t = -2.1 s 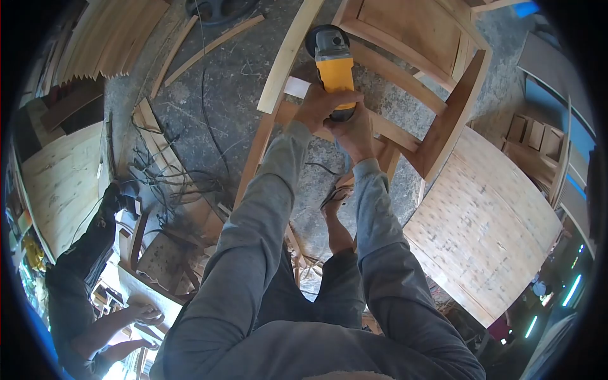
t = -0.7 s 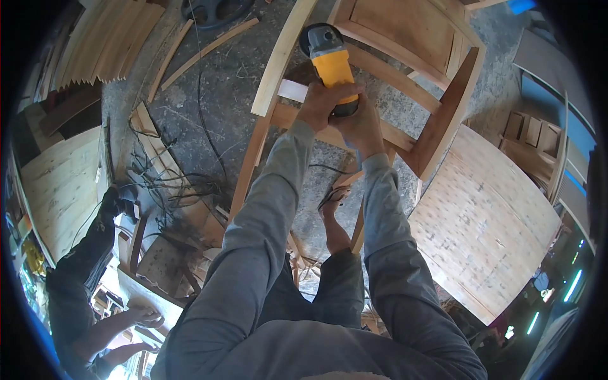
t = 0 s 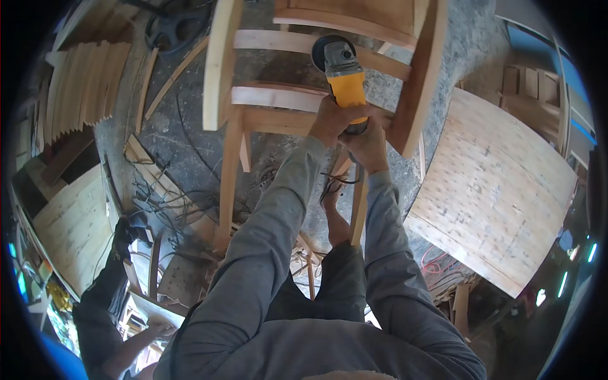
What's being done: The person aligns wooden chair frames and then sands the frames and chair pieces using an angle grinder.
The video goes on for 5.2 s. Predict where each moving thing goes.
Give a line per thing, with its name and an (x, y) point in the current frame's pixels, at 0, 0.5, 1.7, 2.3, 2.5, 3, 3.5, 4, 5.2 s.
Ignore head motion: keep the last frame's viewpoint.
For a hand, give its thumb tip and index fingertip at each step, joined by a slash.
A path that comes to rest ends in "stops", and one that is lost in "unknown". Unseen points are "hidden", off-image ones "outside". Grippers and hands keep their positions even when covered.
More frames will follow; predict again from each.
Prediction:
yellow angle grinder: (347, 87) (396, 92) (350, 89) (320, 156) (320, 189) (284, 222) (245, 235) (249, 220) (254, 126)
left hand: (371, 110)/(365, 101) (409, 121)/(401, 111) (364, 120)/(359, 104) (339, 179)/(334, 167) (342, 205)/(336, 194) (309, 237)/(301, 224) (259, 235)/(259, 224) (259, 220)/(260, 213) (271, 126)/(268, 124)
right hand: (336, 135)/(353, 114) (368, 128)/(383, 117) (325, 133)/(344, 118) (313, 198)/(328, 172) (319, 227)/(331, 197) (310, 254)/(307, 221) (274, 251)/(263, 225) (282, 232)/(269, 208) (285, 156)/(279, 133)

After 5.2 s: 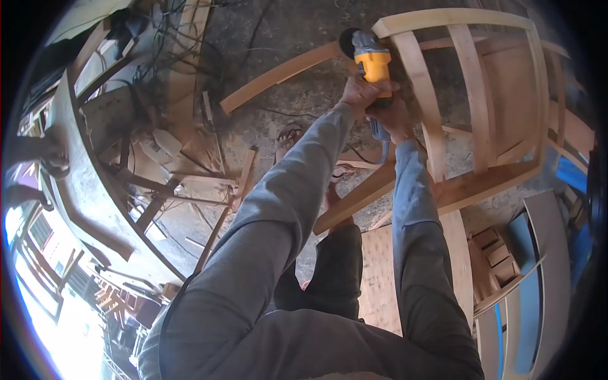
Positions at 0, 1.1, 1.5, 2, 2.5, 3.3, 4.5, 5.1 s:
yellow angle grinder: (373, 66) (265, 130) (297, 110) (346, 77) (370, 61) (289, 106) (363, 73) (231, 232)
left hand: (393, 86)/(384, 80) (291, 142)/(284, 132) (324, 125)/(317, 115) (374, 96)/(364, 87) (392, 81)/(383, 74) (312, 125)/(307, 114) (380, 92)/(373, 87) (253, 247)/(251, 234)
right hand: (362, 112)/(373, 92) (284, 169)/(291, 138) (311, 155)/(320, 127) (347, 126)/(355, 105) (361, 106)/(369, 88) (295, 157)/(305, 132) (350, 117)/(359, 98) (245, 268)/(254, 235)

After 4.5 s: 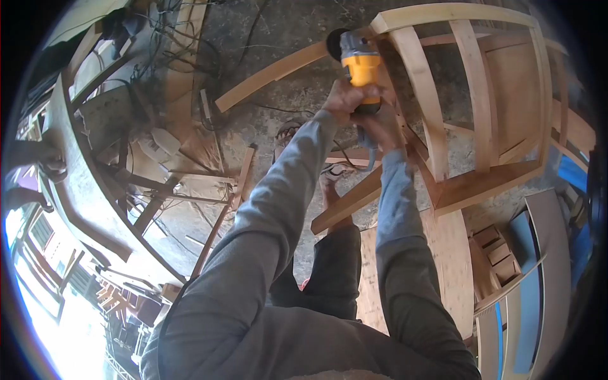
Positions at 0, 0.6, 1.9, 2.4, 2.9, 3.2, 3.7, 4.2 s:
yellow angle grinder: (362, 69) (228, 232) (347, 245) (379, 224) (412, 204) (395, 215) (346, 246) (356, 242)
left hand: (379, 89)/(373, 83) (250, 248)/(248, 235) (363, 262)/(359, 250) (391, 245)/(387, 235) (421, 221)/(413, 211) (406, 235)/(400, 223) (362, 261)/(357, 249) (372, 256)/(368, 246)
right hand: (349, 115)/(358, 95) (243, 268)/(251, 235) (346, 264)/(354, 244) (368, 248)/(377, 230) (395, 230)/(402, 217) (380, 239)/(387, 225) (345, 264)/(353, 246) (357, 261)/(364, 241)

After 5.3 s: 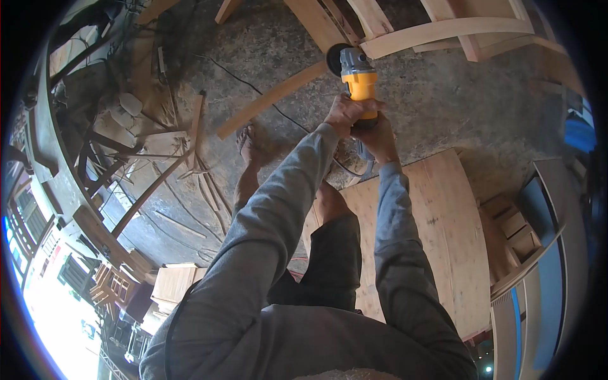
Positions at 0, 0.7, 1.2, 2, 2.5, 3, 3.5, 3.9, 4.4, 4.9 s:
yellow angle grinder: (360, 85) (309, 113) (255, 157) (279, 140) (344, 98) (348, 90) (276, 144) (215, 188) (119, 184) (96, 156)
left hand: (381, 104)/(371, 98) (330, 134)/(325, 126) (275, 176)/(273, 163) (301, 157)/(297, 147) (364, 119)/(357, 113) (369, 111)/(359, 105) (290, 167)/(291, 156) (230, 212)/(234, 192) (102, 220)/(144, 196) (65, 189)/(116, 174)
right hand: (346, 128)/(357, 111) (304, 159)/(316, 139) (259, 197)/(268, 166) (286, 183)/(296, 155) (330, 142)/(341, 123) (332, 133)/(342, 116) (270, 183)/(282, 158) (222, 228)/(236, 188) (138, 259)/(145, 215) (117, 238)/(123, 202)

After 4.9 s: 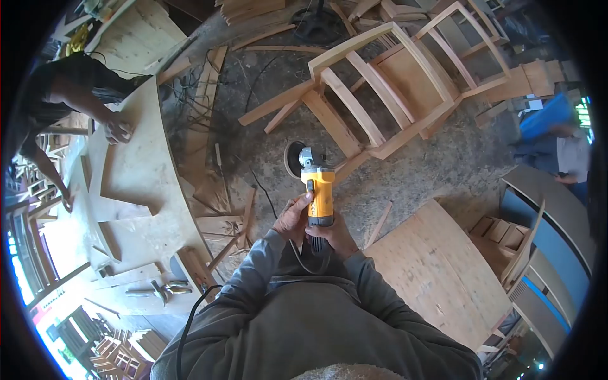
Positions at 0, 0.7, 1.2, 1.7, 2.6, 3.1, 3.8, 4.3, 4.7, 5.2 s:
yellow angle grinder: (318, 187) (320, 146) (285, 121) (219, 118) (153, 213) (154, 251) (160, 252) (156, 253) (148, 232) (158, 235)
left hand: (311, 193)/(326, 196) (309, 150)/(325, 161) (284, 134)/(299, 143) (240, 137)/(242, 129) (173, 208)/(166, 212) (165, 238)/(161, 247) (170, 240)/(171, 248) (167, 243)/(170, 255) (159, 222)/(162, 230) (166, 221)/(168, 226)
right hand: (308, 229)/(311, 214) (299, 186)/(307, 177) (268, 165)/(279, 155) (220, 167)/(231, 152) (298, 192)/(306, 189) (352, 207)/(356, 208) (368, 203)/(370, 203) (354, 194)/(357, 195) (346, 173)/(351, 173) (363, 198)/(367, 199)

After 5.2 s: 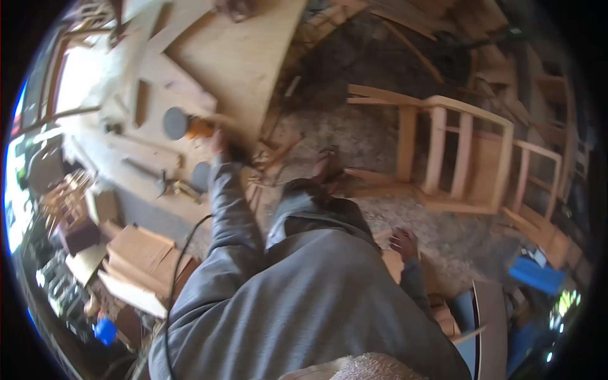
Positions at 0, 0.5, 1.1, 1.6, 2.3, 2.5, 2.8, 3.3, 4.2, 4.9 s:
wooden chair frame: (436, 149) (436, 149) (436, 149) (435, 151) (452, 168) (461, 172) (465, 169) (456, 152) (430, 135) (384, 120)
left hand: (217, 121)/(214, 125) (222, 126)/(196, 134) (345, 173)/(325, 168) (351, 189)/(351, 188) (354, 211)/(352, 201) (360, 220)/(357, 212) (377, 227)/(369, 217) (420, 268)/(407, 256) (413, 264)/(402, 255) (407, 216)/(401, 206)
right hand: (396, 229)/(397, 230) (414, 212)/(416, 213) (432, 160)/(439, 158) (426, 151)/(432, 146) (445, 164)/(450, 158) (453, 167)/(457, 161) (465, 164)/(467, 159) (474, 151)/(473, 149) (444, 123)/(439, 125) (412, 111)/(402, 117)

